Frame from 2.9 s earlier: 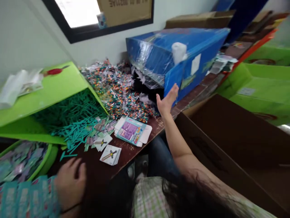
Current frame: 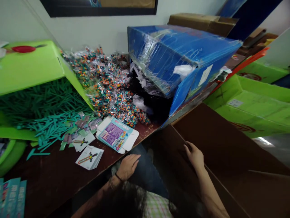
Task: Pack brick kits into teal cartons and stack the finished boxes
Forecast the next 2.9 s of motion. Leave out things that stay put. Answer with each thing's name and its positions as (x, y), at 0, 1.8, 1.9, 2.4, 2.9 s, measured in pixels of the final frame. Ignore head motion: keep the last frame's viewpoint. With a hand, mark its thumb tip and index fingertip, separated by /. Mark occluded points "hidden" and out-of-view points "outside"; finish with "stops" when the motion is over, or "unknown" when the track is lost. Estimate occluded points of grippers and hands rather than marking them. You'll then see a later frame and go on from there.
large blue taped plastic box: (179, 64) (169, 58) (166, 59) (167, 63) (167, 63)
clear plastic liner bag with black contents: (147, 94) (147, 94) (147, 94) (146, 89) (140, 96)
left hand: (136, 159)/(141, 156) (116, 150)/(116, 141) stops
right hand: (185, 144)/(185, 142) (148, 59)/(150, 60) (148, 70)/(148, 66) (150, 83)/(153, 80) (138, 108)/(138, 103)

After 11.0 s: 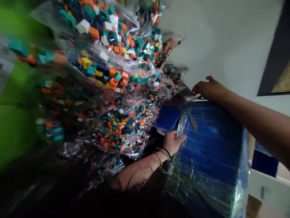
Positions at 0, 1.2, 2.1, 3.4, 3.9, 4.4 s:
large blue taped plastic box: (211, 154) (209, 158) (224, 175) (218, 189) stops
clear plastic liner bag with black contents: (155, 178) (155, 178) (155, 178) (167, 197) outside outside
right hand: (199, 95)/(194, 95) (196, 89)/(203, 94) unknown

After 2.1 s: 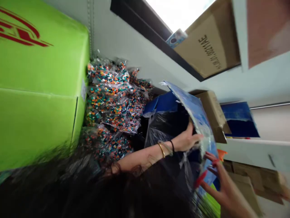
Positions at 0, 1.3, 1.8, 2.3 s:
large blue taped plastic box: (188, 130) (191, 142) stops
red-handled scissors: (205, 171) (209, 175) (210, 179) (190, 207)
clear plastic liner bag with black contents: (159, 130) (165, 157) (178, 170) (154, 192)
left hand: (208, 135)/(202, 118) (169, 122)/(165, 114) (181, 133)/(181, 138) outside
right hand: (198, 176)/(205, 156) (200, 174)/(202, 168) (203, 178)/(207, 170) (178, 211)/(181, 197)

